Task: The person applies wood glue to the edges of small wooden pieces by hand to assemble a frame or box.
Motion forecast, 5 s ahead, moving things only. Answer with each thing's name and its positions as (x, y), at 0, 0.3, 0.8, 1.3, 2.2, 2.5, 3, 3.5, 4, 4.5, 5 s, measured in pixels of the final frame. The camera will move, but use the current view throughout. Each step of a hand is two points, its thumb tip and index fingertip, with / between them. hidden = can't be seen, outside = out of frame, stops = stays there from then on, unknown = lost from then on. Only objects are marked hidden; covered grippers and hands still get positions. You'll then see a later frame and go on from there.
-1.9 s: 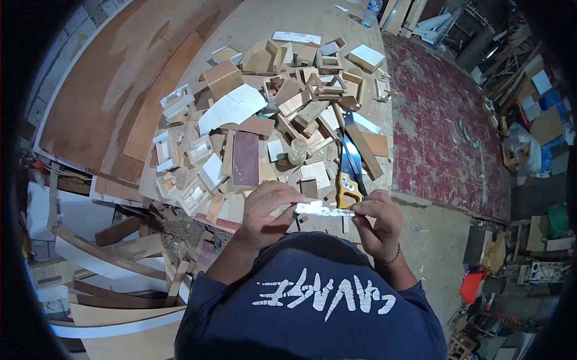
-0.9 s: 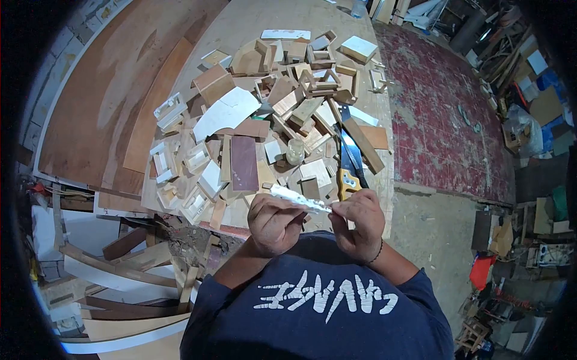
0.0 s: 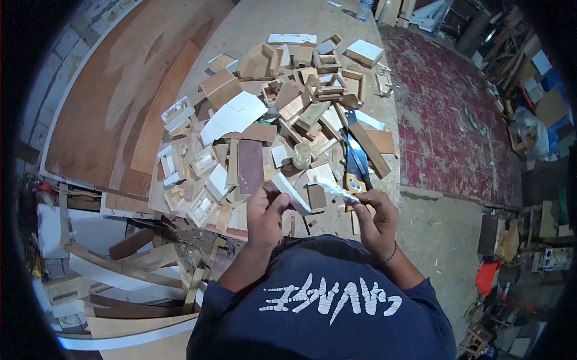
glue-coated applicator stick: (338, 191) (329, 202) (317, 209) (312, 202) (306, 216) (309, 209) (335, 178) (325, 160) (319, 161) (305, 149) (308, 146)
white-faced wood strip: (292, 193) (280, 179) (280, 184) (270, 183) (305, 193) (304, 192) (297, 192) (290, 182) (278, 167) (281, 164) (294, 175)
left hand: (288, 197)/(287, 187) (267, 181)/(278, 177) (267, 185)/(281, 178) (259, 184)/(272, 179) (290, 190)/(306, 192) (289, 192)/(303, 191) (286, 190)/(294, 191) (281, 183)/(290, 182) (272, 168)/(278, 166) (276, 166)/(274, 162) (287, 173)/(289, 167)
right hand: (355, 207)/(355, 201) (351, 211)/(353, 206) (336, 222)/(336, 215) (331, 218)/(331, 212) (339, 213)/(338, 210) (340, 210)/(341, 205) (349, 196)/(352, 192) (339, 181)/(339, 180) (330, 174)/(334, 173) (315, 152)/(318, 149) (305, 163)/(302, 168)

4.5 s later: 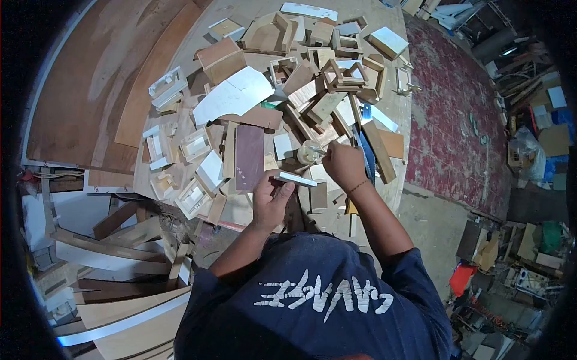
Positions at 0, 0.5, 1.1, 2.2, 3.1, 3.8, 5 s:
white-faced wood strip: (296, 179) (307, 190) (352, 184) (341, 188) (375, 182) (384, 194) (355, 239)
partly assembled small wooden box: (318, 196) (318, 196) (318, 196) (321, 198) (321, 202) (326, 215) (336, 233)
left hand: (289, 182)/(287, 174) (301, 190)/(303, 182) (312, 187)/(317, 181) (316, 194)/(315, 192) (313, 194)/(333, 188) (310, 194)/(341, 191) (334, 246)/(334, 201)
right hand: (329, 157)/(332, 154) (321, 175)/(314, 179) (355, 189)/(344, 186) (344, 190)/(333, 186) (379, 182)/(368, 178) (391, 196)/(379, 192) (354, 249)/(360, 238)

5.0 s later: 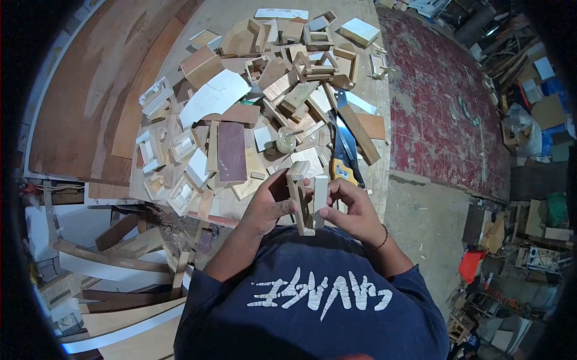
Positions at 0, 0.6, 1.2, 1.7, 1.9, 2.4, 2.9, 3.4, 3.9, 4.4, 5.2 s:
white-faced wood strip: (320, 202) (313, 206) (309, 205) (307, 203) (306, 202) (306, 200) (305, 196) stops
right hand: (320, 212)/(326, 201) (317, 219)/(321, 206) (312, 217)/(318, 205) (313, 213)/(317, 204) (312, 212)/(315, 201) (310, 209)/(314, 202) (307, 207)/(314, 203) (310, 200)/(312, 200) (311, 200)/(311, 201) stops

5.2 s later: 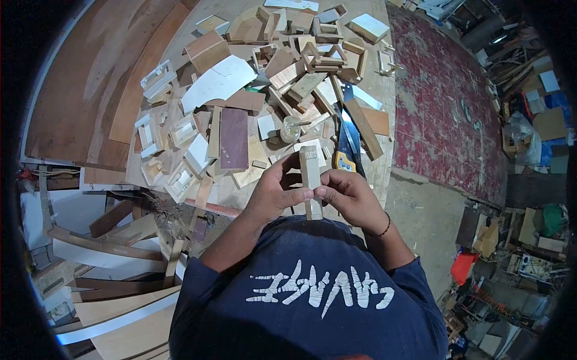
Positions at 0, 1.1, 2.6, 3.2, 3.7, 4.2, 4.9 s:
white-faced wood strip: (314, 184) (312, 186) (319, 186) (313, 195) (315, 199) (306, 206) (305, 207)
partly assembled small wooden box: (308, 184) (307, 185) (312, 186) (308, 194) (311, 198) (304, 205) (303, 206)
left hand: (312, 192)/(307, 154) (311, 195)/(307, 156) (317, 200)/(310, 157) (307, 201)/(316, 166) (308, 197)/(316, 167) (300, 185)/(311, 169) (296, 185)/(309, 170)
right hand: (317, 191)/(319, 196) (316, 195)/(318, 197) (321, 202)/(324, 204) (320, 243)/(340, 148) (311, 238)/(339, 162) (308, 240)/(312, 181) (305, 240)/(308, 185)

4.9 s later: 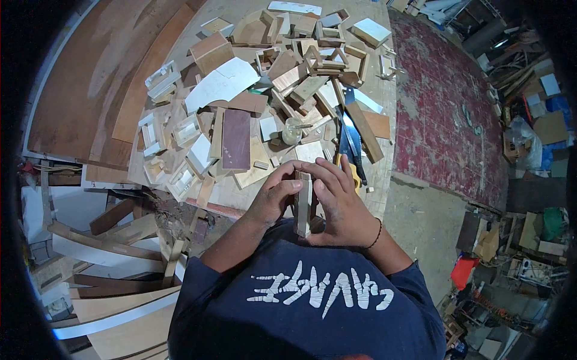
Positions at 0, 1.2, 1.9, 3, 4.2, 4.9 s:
white-faced wood strip: (305, 204) (310, 186) (321, 184) (307, 202) (315, 187) (319, 189)
partly assembled small wooden box: (303, 203) (318, 186) (326, 184) (316, 198) (324, 187) (327, 188)
left hand: (296, 183)/(310, 169) (299, 172)/(319, 165) (311, 215)/(320, 168) (297, 174)/(301, 141) (319, 229)/(314, 148) (317, 219)/(313, 148)
right hand: (304, 237)/(308, 181) (319, 195)/(308, 197) (329, 192)/(313, 190) (319, 210)/(308, 208) (324, 203)/(310, 195) (328, 203)/(315, 195)

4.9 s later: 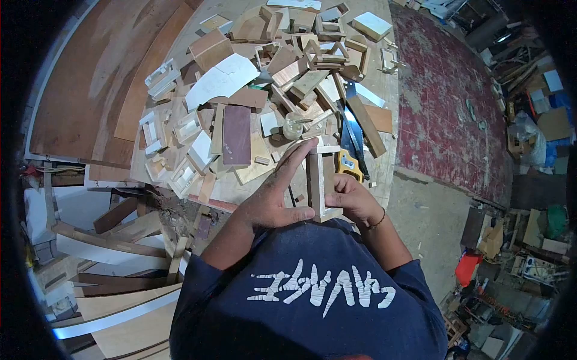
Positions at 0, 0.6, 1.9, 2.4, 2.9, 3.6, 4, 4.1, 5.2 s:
white-faced wood strip: (316, 184) (310, 178) (245, 188) (230, 192) (266, 168) (277, 181) (277, 181) (273, 182) (282, 183)
partly assembled small wooden box: (325, 183) (322, 176) (254, 181) (241, 186) (279, 165) (287, 179) (288, 179) (285, 180) (290, 183)
plain wood strip: hidden hidden (342, 206) (340, 200) (336, 192) (300, 174) (301, 176) (297, 178) (294, 182)
left hand: (315, 215)/(310, 142) (310, 211)/(303, 137) (231, 177)/(255, 164) (220, 184)/(241, 169) (256, 164)/(289, 149) (270, 179)/(293, 161) (269, 179)/(291, 165) (266, 178)/(292, 165) (277, 179)/(298, 169)
right hand: (326, 199)/(314, 191) (322, 195)/(312, 187) (327, 173)/(328, 163) (330, 194)/(337, 181) (335, 195)/(334, 190) (300, 183)/(304, 166) (301, 182)/(306, 167) (299, 183)/(303, 168) (294, 186)/(300, 169)

